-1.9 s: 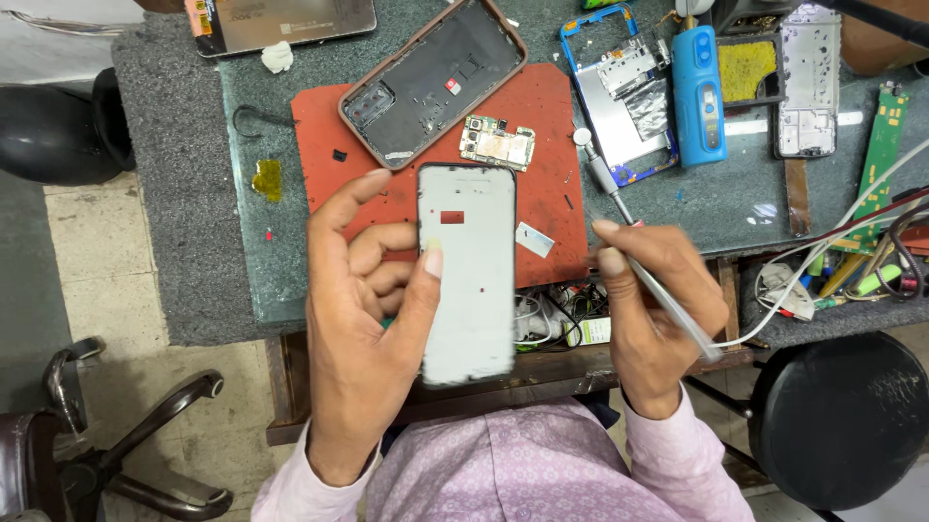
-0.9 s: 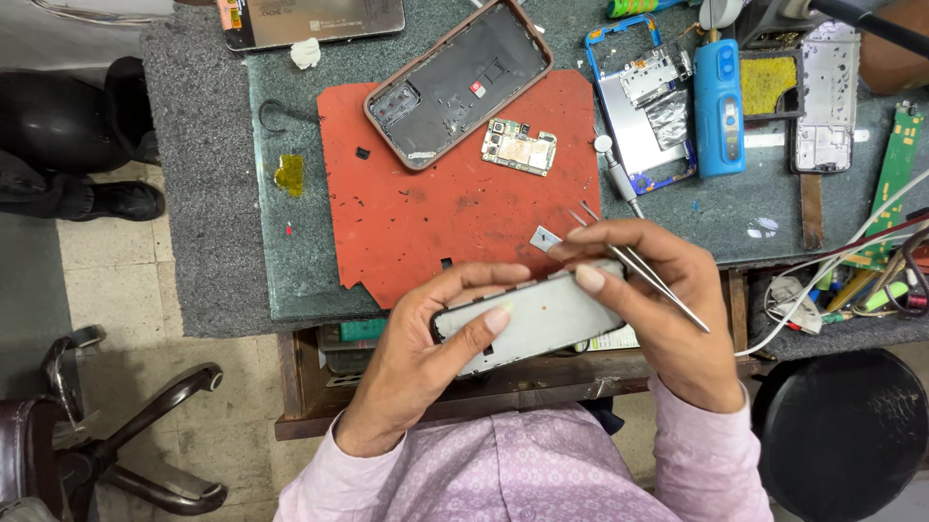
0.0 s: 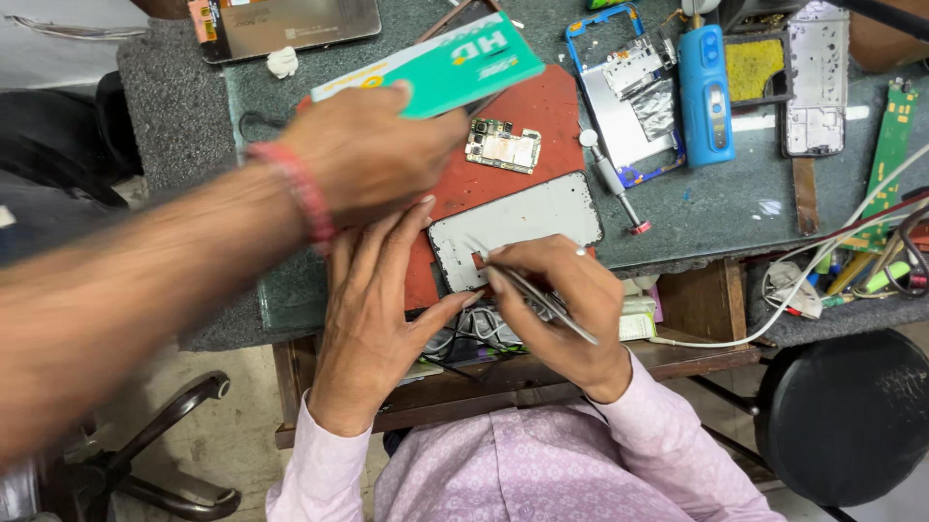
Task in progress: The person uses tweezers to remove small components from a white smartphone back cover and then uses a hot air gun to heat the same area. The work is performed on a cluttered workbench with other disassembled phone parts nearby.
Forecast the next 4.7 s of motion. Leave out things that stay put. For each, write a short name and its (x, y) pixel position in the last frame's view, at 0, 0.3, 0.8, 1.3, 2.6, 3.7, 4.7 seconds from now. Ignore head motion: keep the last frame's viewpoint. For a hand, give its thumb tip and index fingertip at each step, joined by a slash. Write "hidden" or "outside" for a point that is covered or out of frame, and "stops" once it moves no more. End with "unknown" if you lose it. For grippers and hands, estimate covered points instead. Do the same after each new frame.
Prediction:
metal tweezers: (534, 291) (507, 282) (512, 277) (560, 266) (672, 253) (511, 270) (496, 258)
left hand: (468, 302)/(420, 199) (474, 301)/(418, 213) (480, 273)/(412, 153) (770, 140)/outside (567, 229)/(583, 166) (476, 287)/(436, 195) (466, 290)/(419, 204)
right hand: (498, 275)/(499, 253) (479, 276)/(475, 255) (491, 269)/(486, 244) (530, 254)/(536, 235) (637, 220)/(658, 210) (490, 261)/(489, 244) (475, 250)/(471, 233)

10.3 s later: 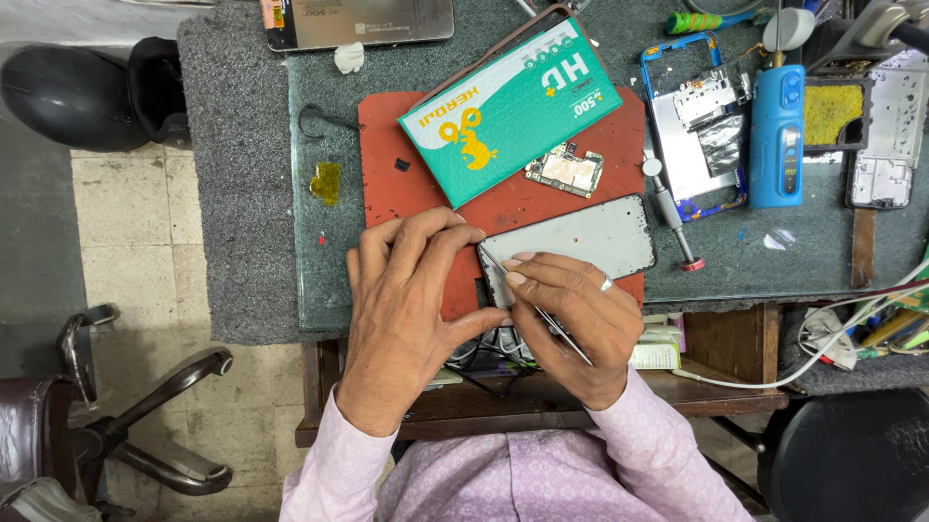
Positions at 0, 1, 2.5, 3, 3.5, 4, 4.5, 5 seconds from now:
metal tweezers: (537, 307) (572, 311) (564, 301) (571, 328) (586, 323) (551, 303) (545, 304) (620, 290)
left hand: (502, 325)/(475, 236) (508, 321)/(472, 237) (445, 229)/(441, 232) (359, 254)/(337, 229) (439, 286)/(448, 275) (520, 328)/(480, 234) (512, 325)/(481, 234) (528, 320)/(479, 234)
right hand: (512, 288)/(517, 276) (547, 278)/(553, 266) (541, 289)/(532, 258) (536, 309)/(541, 284) (536, 317)/(536, 302) (524, 288)/(525, 268) (521, 287)/(524, 270) (591, 260)/(602, 250)

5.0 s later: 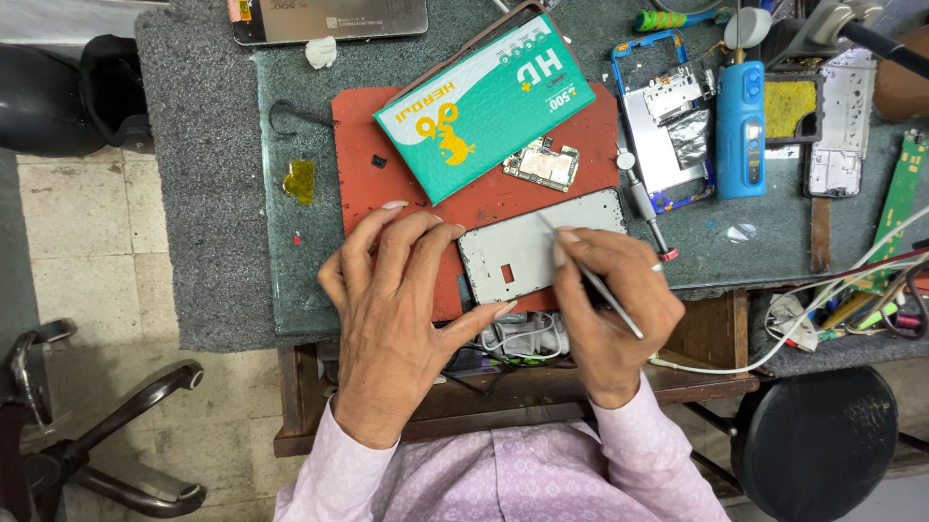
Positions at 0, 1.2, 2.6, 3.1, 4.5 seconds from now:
white smartphone back cover: (541, 248) (541, 248) (567, 231) (485, 269) (481, 247)
metal tweezers: (592, 277) (632, 260) hidden (793, 185) (793, 185)
blue handheld tool with metal tip: (740, 129) (740, 129) (740, 119) (825, 246) (621, 350)
left hand: (504, 313)/(451, 229) (499, 311)/(454, 226) (532, 300)/(473, 185) (453, 339)/(344, 185) (488, 254)/(481, 224)
right hand: (563, 250)/(573, 240) (599, 235)/(609, 223) (727, 144)/(772, 122) (794, 276)/(780, 199) (597, 351)/(604, 298)

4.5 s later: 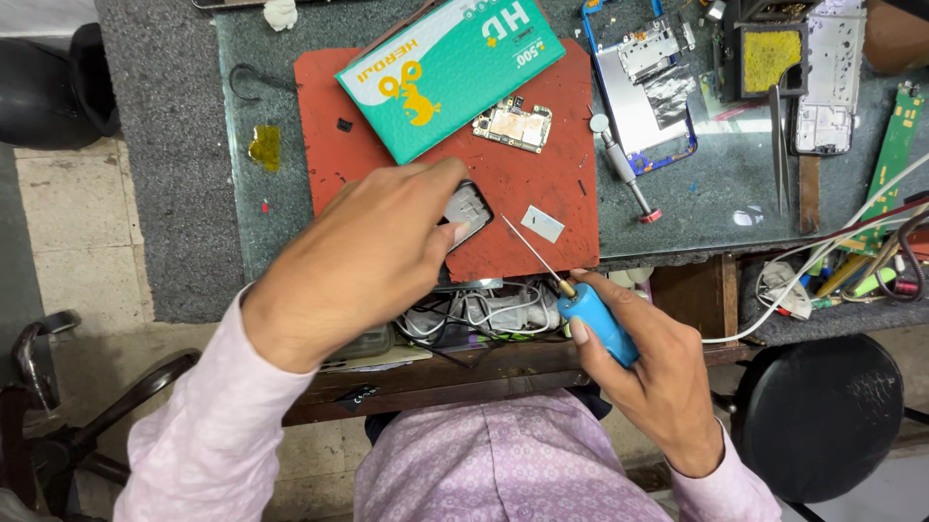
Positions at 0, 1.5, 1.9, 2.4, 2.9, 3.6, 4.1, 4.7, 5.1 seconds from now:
white smartphone back cover: (453, 220) (466, 211) (465, 214) (458, 219) (456, 221) (459, 223) (459, 222) (475, 199) (475, 198)
blue handheld tool with metal tip: (599, 325) (578, 336) (566, 344) (558, 352) (546, 355) (567, 340) (560, 347) (559, 348) (550, 357)
left hand: (455, 225)/(446, 194) (472, 206)/(452, 182) (469, 206)/(452, 180) (465, 206)/(446, 174) (466, 204)/(445, 174) (467, 206)/(440, 183) (465, 206)/(443, 178) (442, 213)/(450, 177) (456, 212)/(447, 177)
right hand: (576, 326)/(583, 272) (559, 340)/(568, 288) (546, 348)/(554, 295) (538, 358)/(542, 300) (530, 361)/(533, 302) (546, 341)/(553, 288) (540, 350)/(547, 292) (541, 347)/(550, 293) (531, 360)/(535, 302)

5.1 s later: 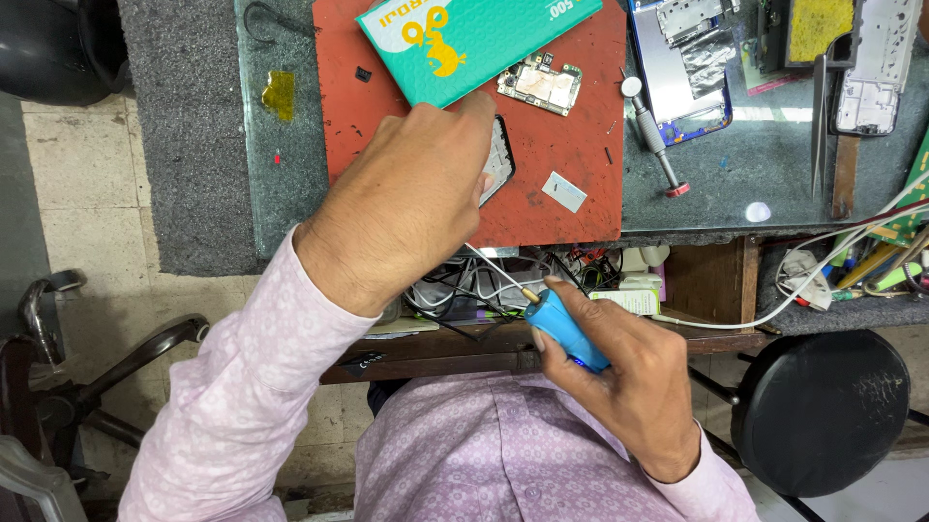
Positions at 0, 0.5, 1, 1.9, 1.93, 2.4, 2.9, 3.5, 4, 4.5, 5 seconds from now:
white smartphone back cover: (493, 164) (475, 177) (469, 180) (473, 176) (474, 176) (470, 180) (471, 182) (471, 181) (475, 219) (457, 201) (457, 201)
blue handheld tool with metal tip: (568, 331) (548, 345) (534, 354) (558, 333) (559, 333) (564, 326) (569, 321) (580, 313) (629, 308) (583, 339) (545, 361)
left hand: (473, 177)/(465, 138) (479, 173)/(454, 132) (477, 168)/(454, 131) (476, 172)/(449, 129) (476, 173)/(449, 129) (473, 173)/(449, 131) (475, 173)/(450, 131) (476, 172)/(451, 129) (494, 167)/(484, 93) (472, 249)/(465, 237) (299, 277)/(287, 265)
right hand: (544, 336)/(552, 276) (524, 355)/(530, 291) (511, 366)/(515, 303) (537, 339)/(544, 279) (538, 338)/(545, 278) (542, 331)/(550, 272) (546, 326)/(555, 267) (557, 315)/(575, 259) (619, 294)/(618, 252) (571, 351)/(562, 287) (531, 385)/(519, 318)

